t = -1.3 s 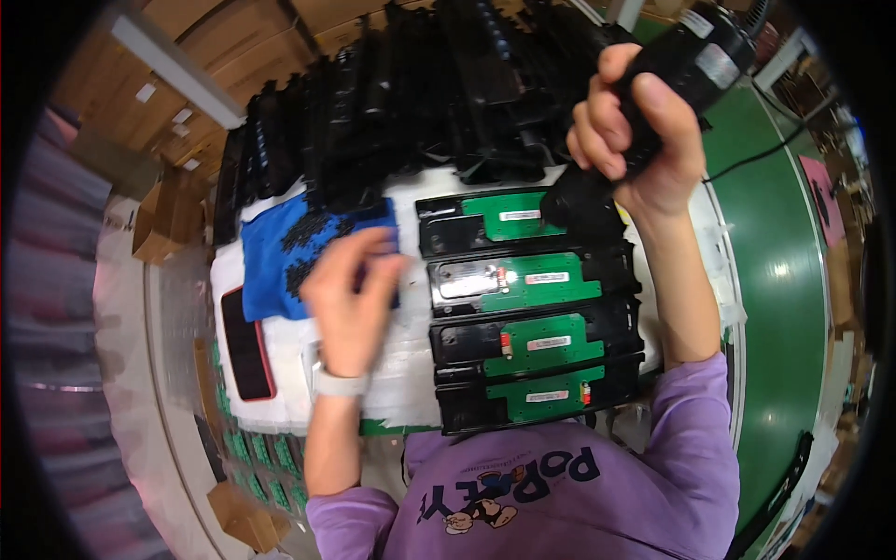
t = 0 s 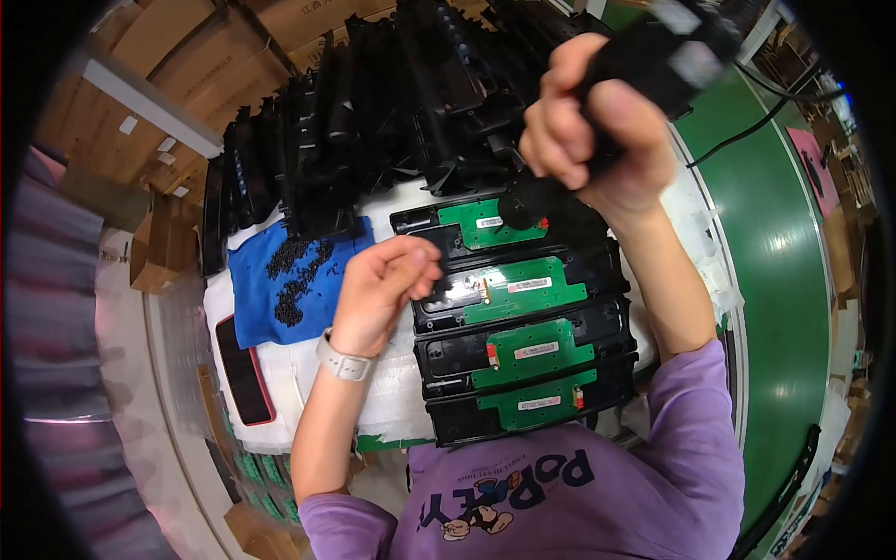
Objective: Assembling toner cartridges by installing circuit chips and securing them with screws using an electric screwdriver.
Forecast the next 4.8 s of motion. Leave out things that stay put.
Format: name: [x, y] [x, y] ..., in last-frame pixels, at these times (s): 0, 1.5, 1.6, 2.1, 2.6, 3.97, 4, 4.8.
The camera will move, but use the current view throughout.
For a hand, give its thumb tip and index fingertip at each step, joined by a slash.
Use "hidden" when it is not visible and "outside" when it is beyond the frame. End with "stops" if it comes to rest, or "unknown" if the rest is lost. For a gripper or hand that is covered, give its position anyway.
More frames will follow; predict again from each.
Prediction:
black electric screwdriver: [630, 95] [556, 108] [549, 119] [549, 129] [593, 157] [617, 115] [618, 116] [642, 165]
left hand: [423, 254]/[435, 252] [405, 255]/[409, 246] [403, 253]/[406, 242] [407, 254]/[406, 237] [445, 274]/[450, 259] [394, 250]/[394, 239] [395, 250]/[394, 239] [453, 278]/[461, 267]
right hand: [613, 80]/[554, 72] [500, 132]/[500, 125] [490, 155]/[494, 146] [473, 189]/[483, 160] [660, 123]/[559, 97] [562, 132]/[556, 121] [560, 133]/[557, 124] [720, 140]/[630, 98]

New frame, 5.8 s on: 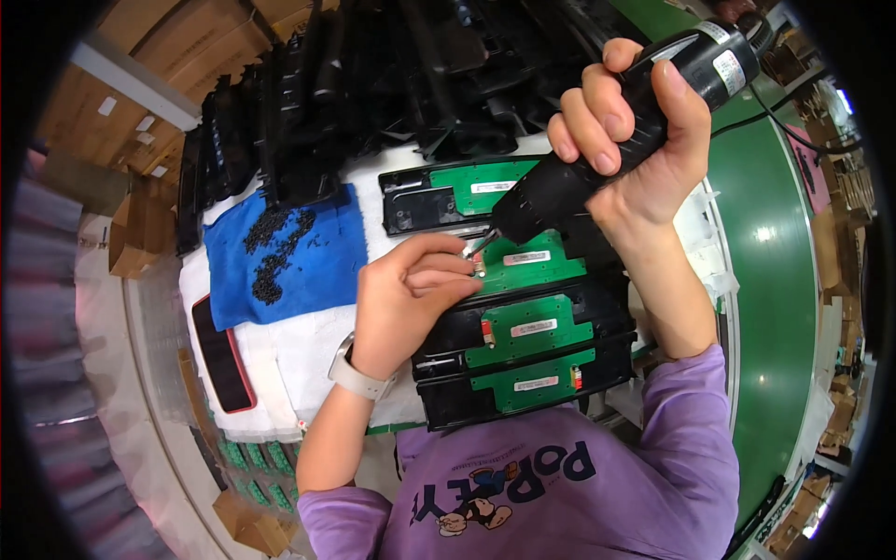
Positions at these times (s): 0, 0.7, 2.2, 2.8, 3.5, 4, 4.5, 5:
black electric screwdriver: [633, 129] [636, 65] [674, 189] [688, 157] [687, 161] [669, 152] [708, 198] [680, 192]
left hand: [469, 284]/[468, 255] [387, 228]/[394, 226] [478, 283]/[478, 265] [485, 304]/[485, 259] [486, 298]/[483, 261] [488, 295]/[486, 259] [304, 233]/[298, 229] [272, 233]/[270, 233]
right hand: [666, 64]/[623, 64] [592, 57]/[586, 61] [722, 151]/[678, 125] [652, 165]/[616, 133] [635, 179]/[614, 152] [574, 195]/[590, 171] [709, 231]/[663, 169] [664, 221]/[627, 163]

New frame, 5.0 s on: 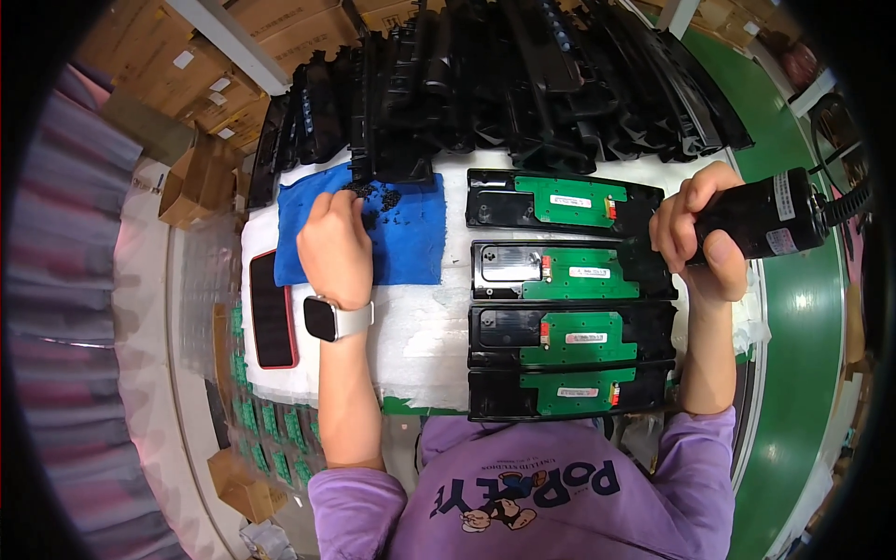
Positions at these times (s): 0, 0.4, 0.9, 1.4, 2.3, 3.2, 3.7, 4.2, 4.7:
black electric screwdriver: [735, 224] [731, 220] [747, 250] [733, 268] [718, 243] [719, 196] [692, 190] [727, 239] [711, 235]
left hand: [358, 202]/[355, 202] [372, 197]/[391, 197] [499, 251]/[511, 258] [526, 279]/[534, 271] [546, 300]/[554, 299] [506, 250]/[513, 251] [514, 255]/[520, 256] [541, 284]/[549, 276] [540, 290]/[545, 279]
right hand: [720, 245]/[695, 195] [714, 242]/[688, 193] [802, 275]/[751, 202] [818, 303]/[776, 222] [790, 228]/[744, 187] [669, 197]/[657, 170] [606, 216]/[618, 194] [799, 231]/[759, 181] [785, 219]/[740, 171]

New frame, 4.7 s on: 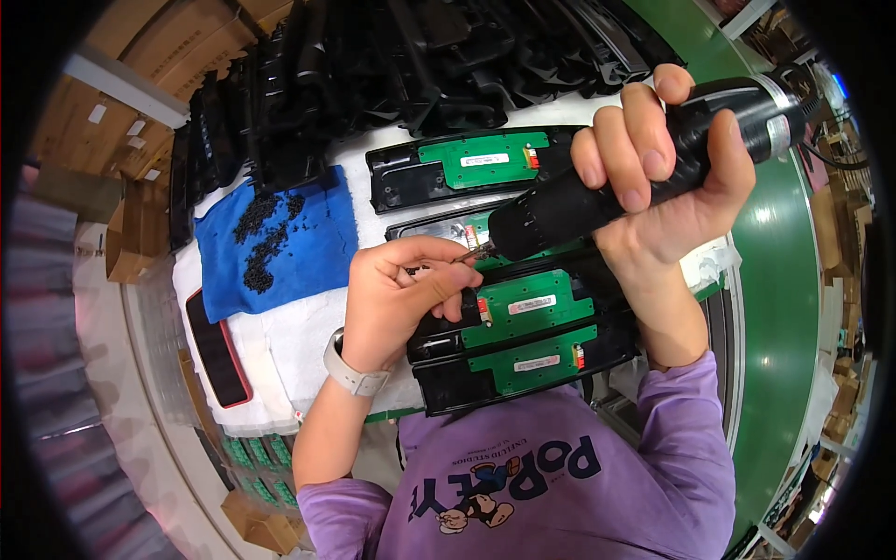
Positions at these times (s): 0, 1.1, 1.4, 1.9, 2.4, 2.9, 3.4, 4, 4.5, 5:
black electric screwdriver: [651, 162] [550, 110] [644, 125] [638, 171] [666, 166] [641, 168] [663, 165] [652, 185] [662, 189] [649, 250]
left hand: [463, 265]/[468, 252] [421, 230]/[433, 216] [427, 236]/[435, 218] [463, 274]/[468, 255] [382, 215]/[407, 200] [393, 209]/[416, 213] [408, 220]/[414, 223] [470, 271]/[467, 263] [407, 220]/[424, 216] [398, 209]/[418, 211]
right hand: [744, 129]/[673, 77] [440, 200]/[457, 168] [663, 136]/[567, 81] [734, 136]/[652, 92] [654, 177]/[609, 131] [498, 238]/[523, 182] [616, 204]/[565, 134] [759, 165]/[686, 106] [703, 223]/[627, 149] [548, 313]/[558, 239]

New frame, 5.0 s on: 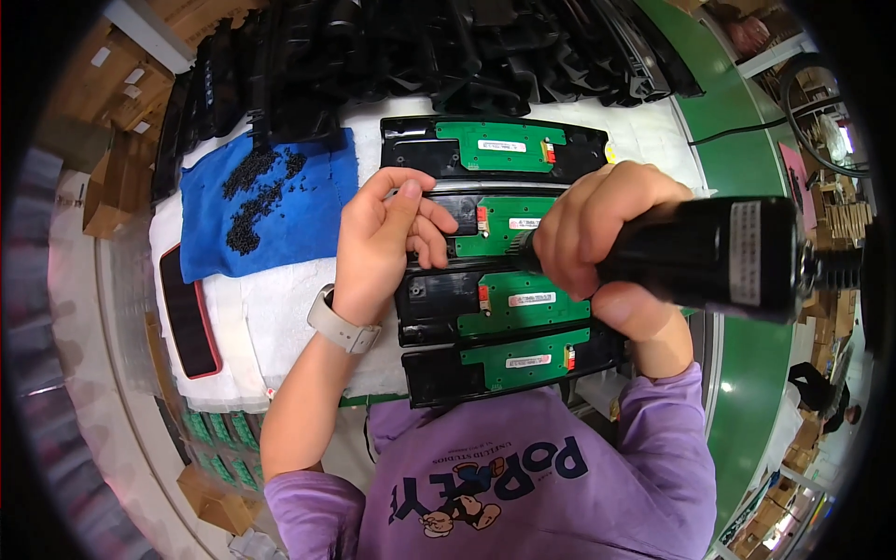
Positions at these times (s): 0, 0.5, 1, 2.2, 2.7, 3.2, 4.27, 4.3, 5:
black electric screwdriver: [686, 252] [694, 224] [722, 219] [737, 197] [719, 187] [731, 180] [707, 211] [716, 214] [722, 255]
left hand: [410, 181]/[429, 187] [422, 182]/[441, 198] [470, 232]/[469, 226] [445, 211]/[448, 196] [437, 200]/[447, 209] [445, 207]/[452, 210] [493, 258]/[496, 246] [490, 247]/[493, 237] [420, 179]/[437, 186]
right hand: [586, 301]/[596, 231] [652, 282]/[625, 202] [812, 247]/[778, 177] [733, 204]/[703, 158] [637, 197]/[639, 182] [688, 188]/[668, 148] [782, 217]/[742, 158] [783, 218]/[743, 162] [650, 296]/[654, 236]

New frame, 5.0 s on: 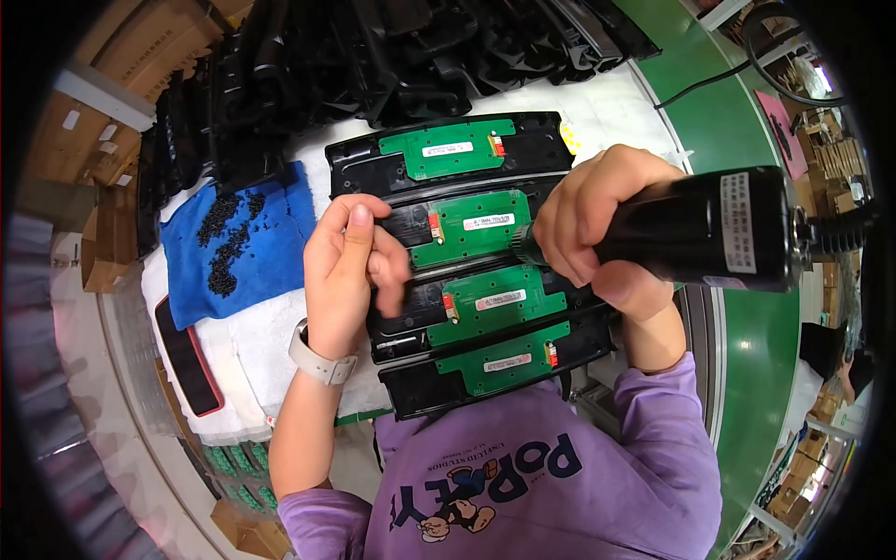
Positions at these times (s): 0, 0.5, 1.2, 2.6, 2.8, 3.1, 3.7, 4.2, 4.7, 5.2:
black electric screwdriver: [679, 231] [673, 254] [686, 195] [494, 198] [496, 194] [564, 130] [635, 144] [634, 152] [700, 157] [729, 188]
left hand: [363, 202]/[383, 204] [399, 224]/[399, 215] [441, 267]/[435, 268] [300, 196]/[321, 199] [328, 195]/[344, 204] [347, 208]/[347, 205] [388, 238]/[394, 219] [422, 272]/[420, 251] [377, 225]/[390, 214] [343, 210]/[356, 200]
right hand: [589, 294]/[597, 221] [554, 312]/[576, 245] [802, 216]/[738, 113] [370, 303]/[372, 259] [373, 294]/[383, 261] [524, 218]/[444, 139] [764, 152]/[649, 51] [725, 143]/[619, 70] [714, 139]/[663, 102] [686, 207]/[668, 165]

